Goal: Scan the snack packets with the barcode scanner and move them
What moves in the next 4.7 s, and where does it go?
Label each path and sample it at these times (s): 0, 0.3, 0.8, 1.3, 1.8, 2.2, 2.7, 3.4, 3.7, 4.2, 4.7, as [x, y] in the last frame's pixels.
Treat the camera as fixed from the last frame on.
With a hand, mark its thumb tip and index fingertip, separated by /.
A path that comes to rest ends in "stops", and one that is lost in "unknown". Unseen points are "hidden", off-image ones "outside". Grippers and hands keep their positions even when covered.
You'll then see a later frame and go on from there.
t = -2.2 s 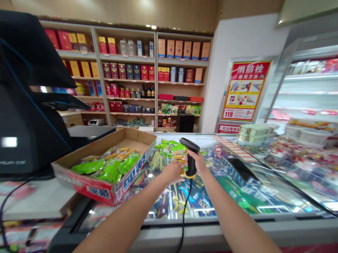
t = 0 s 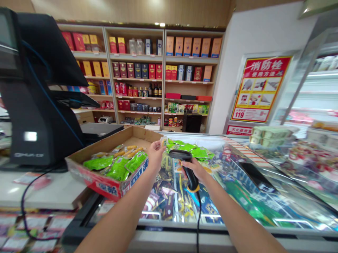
black barcode scanner: [187, 165] [164, 159] [184, 156] [197, 157] [193, 161] [192, 162] [191, 162] [156, 159] [169, 159] [200, 161] [196, 162]
clear packet with yellow snack: [163, 142] [129, 133] hidden hidden hidden hidden hidden hidden hidden hidden hidden
clear packet with yellow snack: hidden hidden hidden [182, 161] [172, 151] [172, 152] [171, 152] hidden hidden hidden hidden
clear packet with yellow snack: hidden hidden hidden hidden hidden hidden hidden hidden hidden [178, 159] [171, 154]
left hand: [167, 146]/[162, 143] [128, 134]/[122, 128] [166, 145]/[167, 139] [181, 166]/[181, 162] [174, 153]/[173, 153] [175, 154]/[174, 152] [175, 153]/[173, 152] [121, 135]/[117, 124] [142, 138]/[140, 127] [188, 169]/[188, 165] [175, 153]/[173, 154]
right hand: [181, 162]/[181, 165] [156, 157]/[160, 162] [178, 152]/[178, 156] [191, 152]/[192, 158] [187, 157]/[188, 161] [186, 159]/[187, 163] [186, 159]/[186, 162] [149, 156]/[152, 163] [163, 156]/[164, 160] [195, 155]/[195, 160] [191, 157]/[191, 161]

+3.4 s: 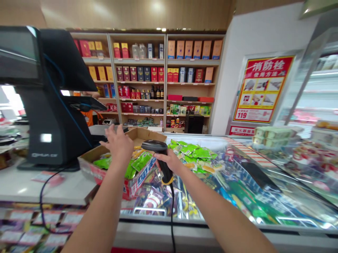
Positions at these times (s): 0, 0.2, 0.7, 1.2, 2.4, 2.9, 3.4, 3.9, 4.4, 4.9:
black barcode scanner: [161, 158] [173, 158] [203, 160] [200, 161] [198, 164] [185, 160] [173, 162] [198, 162] [196, 163] [195, 165]
clear packet with yellow snack: hidden hidden [182, 159] [175, 155] [178, 153] [150, 134] hidden hidden hidden hidden
clear packet with yellow snack: hidden hidden hidden hidden hidden hidden hidden [178, 159] [178, 154] [175, 153]
left hand: [128, 136]/[124, 126] [148, 138]/[145, 129] [192, 169]/[192, 165] [178, 153]/[177, 155] [184, 158]/[180, 149] [149, 141]/[147, 129] [144, 141]/[141, 128] [179, 159]/[180, 158] [179, 162]/[177, 156] [180, 159]/[175, 152]
right hand: [155, 156]/[158, 162] [168, 155]/[169, 159] [198, 154]/[198, 159] [194, 157]/[194, 161] [193, 160]/[192, 164] [179, 155]/[179, 158] [167, 157]/[167, 161] [194, 155]/[193, 159] [190, 157]/[190, 162] [190, 159]/[189, 163]

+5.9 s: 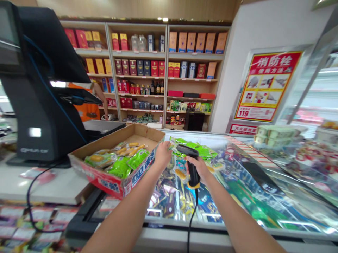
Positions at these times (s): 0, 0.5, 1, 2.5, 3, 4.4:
black barcode scanner: [191, 163] [161, 157] [195, 156] [192, 168] [192, 168] [182, 156]
clear packet with yellow snack: [180, 173] [181, 172] [182, 172] [167, 154] [167, 154] hidden
left hand: [169, 151]/[171, 143] [118, 134]/[117, 122] [178, 173]/[183, 169] [172, 149]/[168, 149] [171, 149]/[167, 149] [163, 140]/[163, 130]
right hand: [186, 157]/[184, 160] [154, 152]/[155, 156] [190, 151]/[190, 154] [184, 164]/[187, 168] [184, 165]/[188, 169] [176, 151]/[176, 156]

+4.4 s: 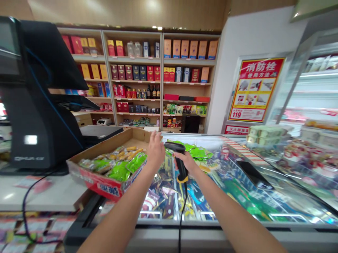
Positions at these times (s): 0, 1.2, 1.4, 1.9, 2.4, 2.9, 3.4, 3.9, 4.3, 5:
black barcode scanner: [180, 158] [192, 164] [191, 164] [191, 165] [184, 164] [160, 166] [205, 158] [207, 157] [197, 166] [194, 169]
clear packet with yellow snack: hidden [168, 150] [169, 149] [169, 149] [163, 135] hidden hidden hidden hidden hidden
clear packet with yellow snack: hidden hidden hidden hidden hidden hidden hidden [197, 163] [172, 157] [170, 155]
left hand: [161, 143]/[161, 133] [172, 148]/[169, 148] [172, 147]/[170, 147] [173, 147]/[170, 147] [164, 140]/[163, 136] [121, 138]/[121, 130] [194, 164]/[196, 156] [197, 165]/[196, 166] [173, 153]/[172, 152] [174, 148]/[168, 151]
right hand: [173, 154]/[174, 158] [186, 160]/[186, 163] [186, 160]/[186, 164] [185, 161]/[186, 165] [179, 160]/[179, 164] [153, 163]/[155, 166] [200, 152]/[199, 156] [205, 151]/[202, 153] [192, 162]/[190, 165] [188, 166]/[188, 169]

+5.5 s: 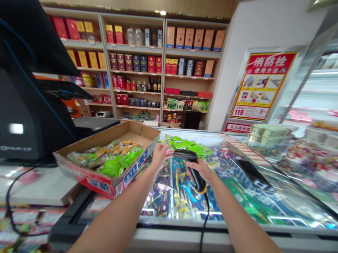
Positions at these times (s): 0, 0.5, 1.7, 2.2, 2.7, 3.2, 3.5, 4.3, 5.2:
black barcode scanner: [192, 167] [190, 166] [214, 153] [201, 156] [188, 160] [206, 151] [207, 153] [194, 161] [181, 159]
pile of green snack packets: [188, 145] [188, 145] [189, 150] [183, 154] [176, 157] [172, 156] stops
clear packet with yellow snack: hidden hidden hidden hidden hidden [191, 172] [187, 159] [172, 146] [148, 130]
left hand: [170, 144]/[165, 146] [168, 141]/[163, 142] [188, 141]/[182, 133] unknown
right hand: [186, 163]/[187, 168] [183, 162]/[183, 165] [212, 149]/[209, 150] unknown

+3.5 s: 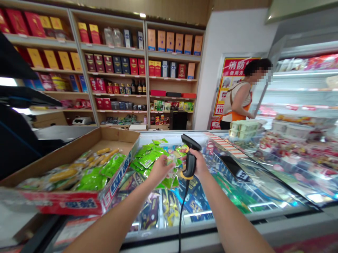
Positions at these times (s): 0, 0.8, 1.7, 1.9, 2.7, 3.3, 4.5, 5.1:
black barcode scanner: [191, 154] [178, 164] [164, 164] [139, 168] [174, 159] [172, 161] [172, 163] [135, 169]
clear packet with yellow snack: [172, 162] [157, 151] [128, 137] hidden hidden hidden hidden hidden
green snack packet: hidden hidden hidden hidden [150, 158] [149, 158] [145, 150] [97, 136]
left hand: [176, 164]/[170, 162] [162, 156]/[158, 148] [125, 144]/[127, 133] [90, 146]/[83, 130] [151, 165]/[151, 157] [154, 160]/[149, 157] [150, 154]/[144, 145] [101, 144]/[78, 130]
right hand: [188, 148]/[184, 151] [173, 161]/[173, 164] [158, 158]/[157, 162] [130, 165]/[133, 169] [170, 153]/[171, 156] [167, 156]/[168, 159] [166, 158]/[167, 162] [125, 168]/[132, 177]

